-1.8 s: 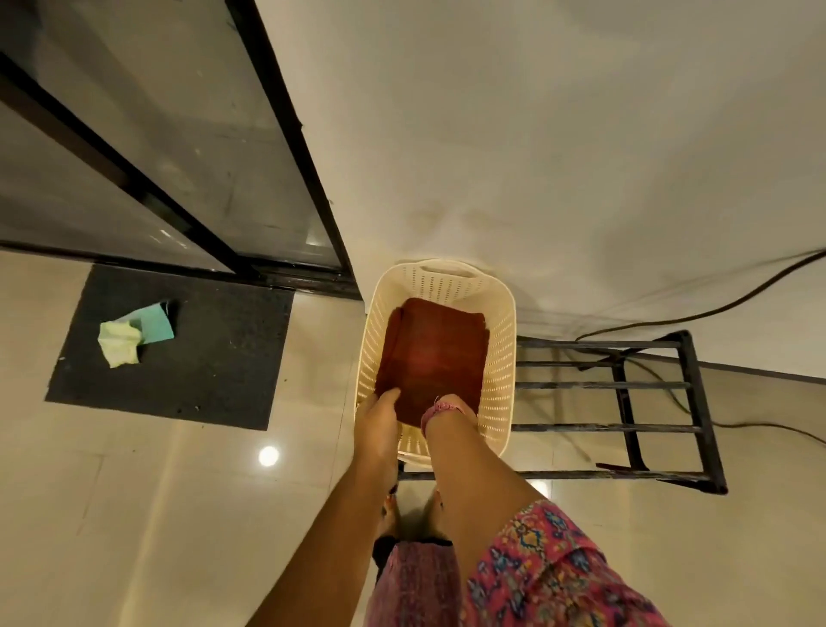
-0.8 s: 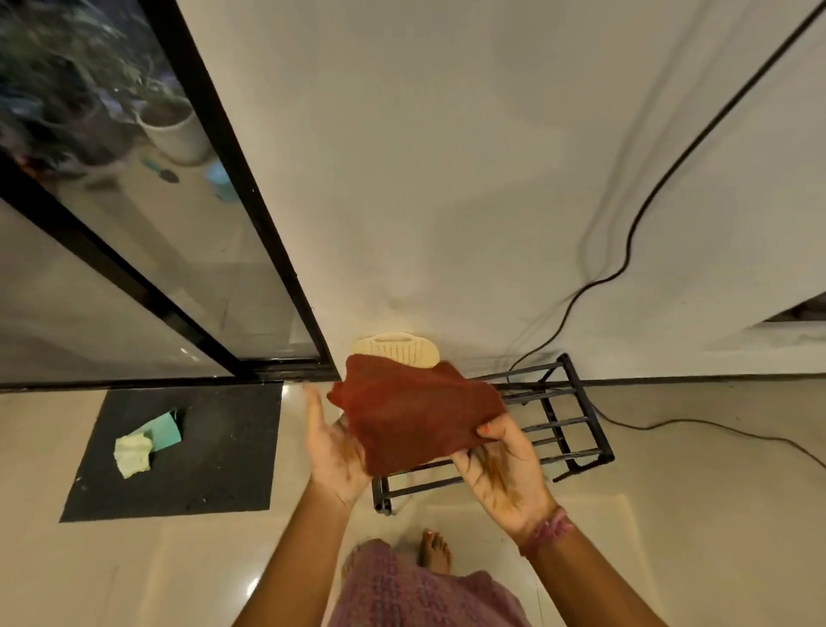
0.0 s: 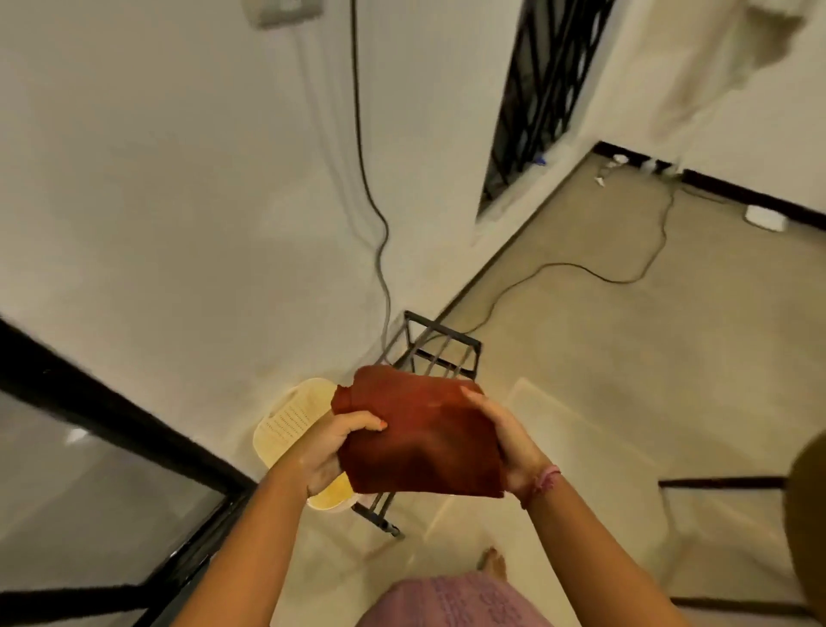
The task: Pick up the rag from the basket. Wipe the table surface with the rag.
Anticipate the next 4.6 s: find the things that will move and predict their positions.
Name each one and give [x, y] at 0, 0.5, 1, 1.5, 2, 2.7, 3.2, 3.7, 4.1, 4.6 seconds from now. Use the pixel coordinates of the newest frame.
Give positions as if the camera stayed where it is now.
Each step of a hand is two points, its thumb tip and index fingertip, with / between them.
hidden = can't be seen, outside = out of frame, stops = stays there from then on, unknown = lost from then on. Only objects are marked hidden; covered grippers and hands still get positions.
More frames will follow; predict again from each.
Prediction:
dark red rag: [419, 433] [693, 582] outside hidden outside outside outside outside outside outside
left hand: [390, 431]/[389, 403] [626, 568]/[653, 476] outside unknown
right hand: [457, 390]/[434, 398] outside/[805, 620] outside unknown

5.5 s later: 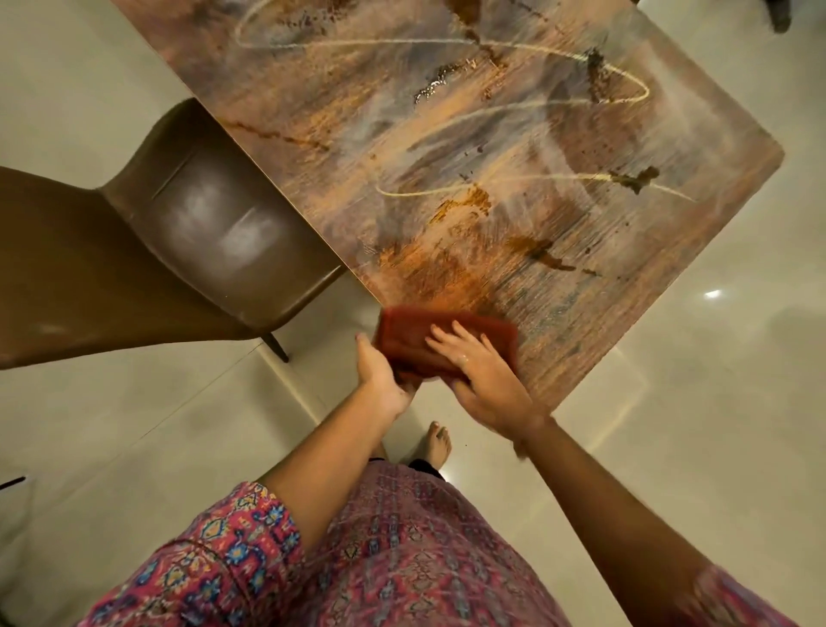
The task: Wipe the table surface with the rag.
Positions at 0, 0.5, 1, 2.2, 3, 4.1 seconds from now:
dark red rag: [447, 344] [515, 247] [549, 267] [608, 260] [509, 324] [391, 235]
left hand: [371, 328]/[416, 330] [389, 332]/[408, 339] [411, 326]/[426, 333] [429, 347]/[439, 341] [422, 374]/[448, 356] [366, 356]/[412, 326]
right hand: [449, 374]/[428, 333] [497, 271]/[501, 236] [523, 284]/[530, 250] [589, 288]/[590, 246] [528, 353]/[493, 330] [415, 251]/[365, 235]

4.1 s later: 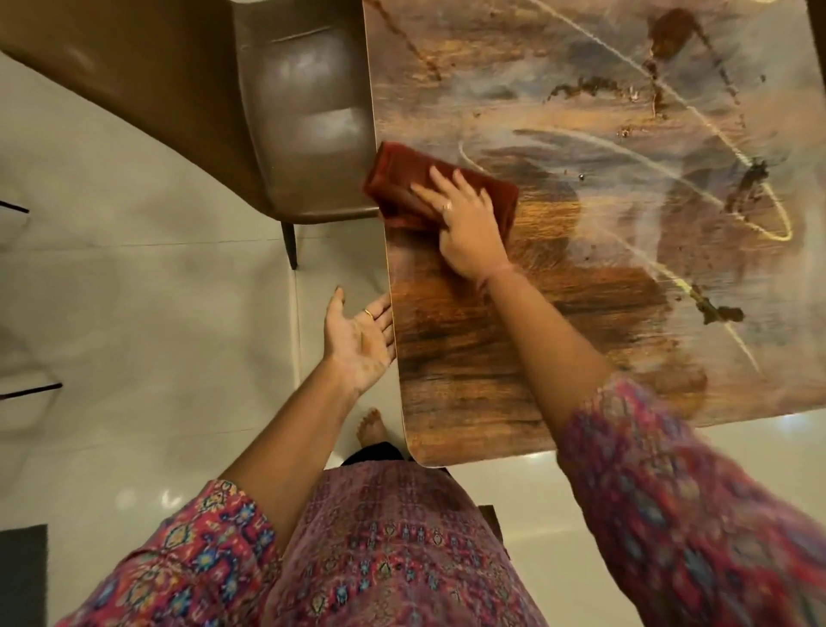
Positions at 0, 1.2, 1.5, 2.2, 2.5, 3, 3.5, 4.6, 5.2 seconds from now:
dark red rag: [441, 197] [457, 352] [438, 336] [579, 404] [686, 310] [745, 295] [751, 320] outside [780, 278]
left hand: [341, 288]/[403, 293] [326, 356]/[357, 354] [364, 390]/[395, 392] [514, 477]/[524, 463] [613, 427]/[620, 421] [595, 433]/[593, 419] [597, 434]/[601, 419] [635, 420]/[634, 429] [744, 399]/[742, 406]
right hand: [453, 227]/[418, 180] [472, 383]/[441, 338] [424, 371]/[419, 322] [583, 437]/[560, 394] [659, 327]/[664, 288] [720, 311]/[725, 275] [716, 337]/[722, 300] [819, 336]/[823, 309] [775, 306]/[760, 280]

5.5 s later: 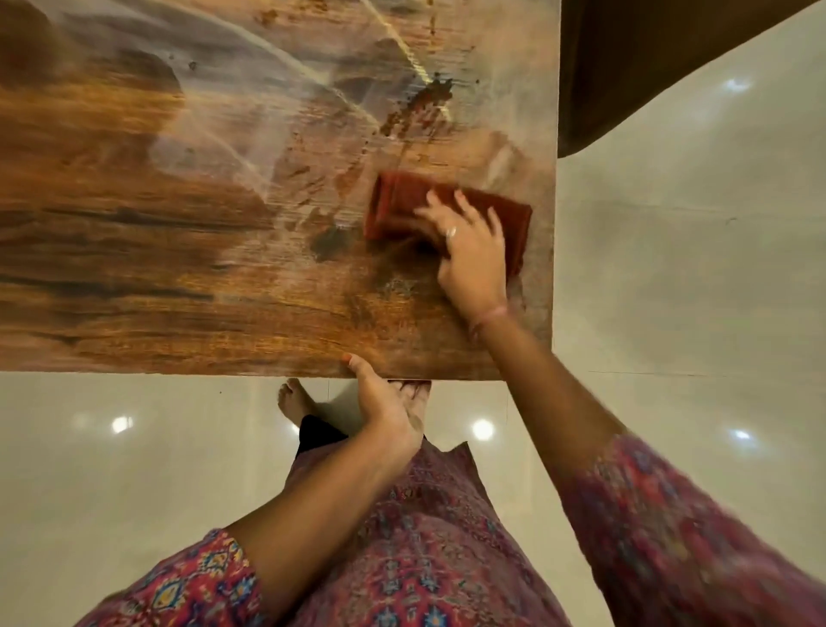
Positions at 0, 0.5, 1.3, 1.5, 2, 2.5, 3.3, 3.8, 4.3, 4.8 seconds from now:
dark red rag: [448, 222] [490, 143] [521, 169] [518, 303] [522, 154] [507, 211] [453, 89] [413, 171] [295, 309] [248, 309]
left hand: [354, 349]/[399, 356] [356, 350]/[398, 360] [356, 350]/[398, 364] [355, 351]/[393, 365] [355, 352]/[391, 364] [354, 346]/[395, 356] [335, 348]/[384, 349] [227, 350]/[290, 347] [188, 345]/[255, 354] [199, 345]/[263, 345]
right hand: [454, 253]/[422, 207] [499, 162]/[466, 123] [497, 169]/[509, 129] [494, 314]/[504, 265] [505, 152]/[518, 112] [485, 213]/[479, 167] [426, 90]/[427, 44] [398, 175]/[381, 129] [290, 326]/[253, 286] [237, 332]/[206, 286]

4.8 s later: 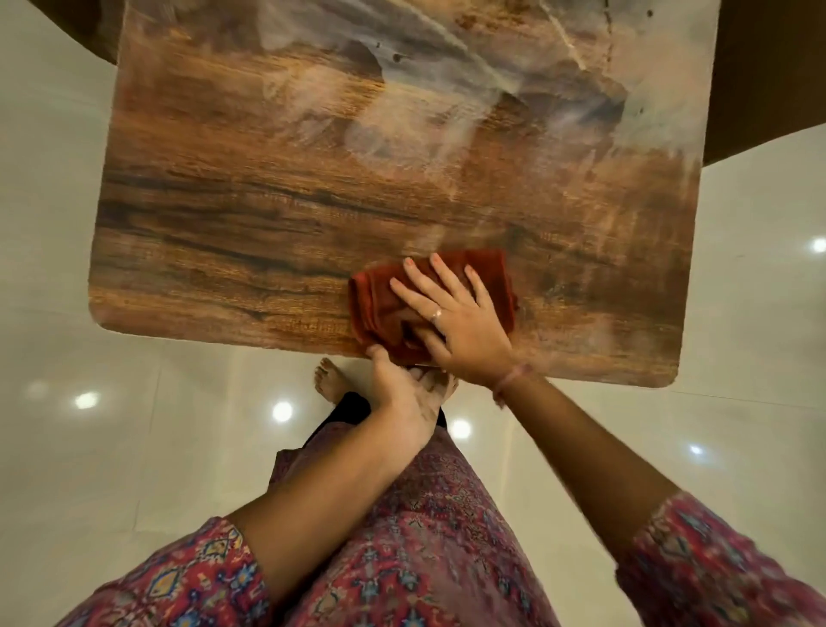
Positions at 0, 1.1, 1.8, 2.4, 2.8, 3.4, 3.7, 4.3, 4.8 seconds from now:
dark red rag: [432, 305] [380, 143] [450, 284] [581, 312] [617, 218] [678, 109] [665, 289] [584, 235] [621, 139]
left hand: [377, 335]/[425, 339] [372, 339]/[407, 355] [373, 341]/[421, 349] [505, 345]/[532, 355] [570, 348]/[590, 358] [569, 355]/[575, 362] [576, 352]/[587, 361] [573, 352]/[594, 359] [561, 348]/[583, 366]
right hand: [417, 326]/[394, 279] [350, 154]/[354, 98] [445, 317]/[410, 274] [564, 331]/[552, 282] [598, 230]/[600, 178] [667, 112]/[675, 72] [652, 299]/[655, 257] [564, 253]/[558, 204] [595, 148]/[604, 98]

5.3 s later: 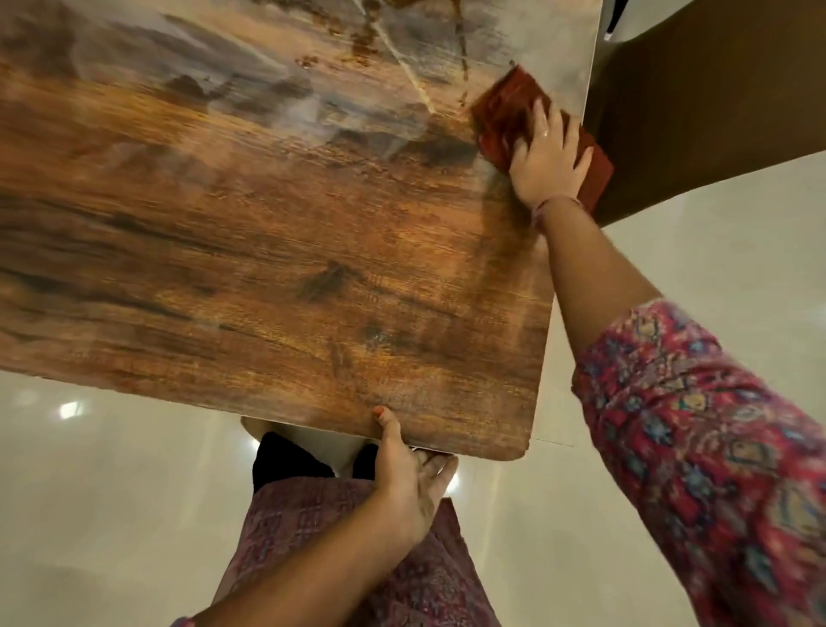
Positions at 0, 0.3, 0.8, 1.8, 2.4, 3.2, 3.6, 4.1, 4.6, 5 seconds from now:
dark red rag: [541, 140] [473, 307] [413, 167] [233, 119] [206, 67] outside outside outside outside outside
left hand: [385, 403]/[429, 422] [387, 401]/[441, 425] [323, 402]/[334, 422] [81, 336]/[96, 346] outside outside outside outside outside outside
right hand: [521, 140]/[539, 105] [441, 313]/[458, 268] [376, 161]/[405, 123] [192, 112]/[224, 68] [170, 59]/[205, 24] outside outside outside outside outside

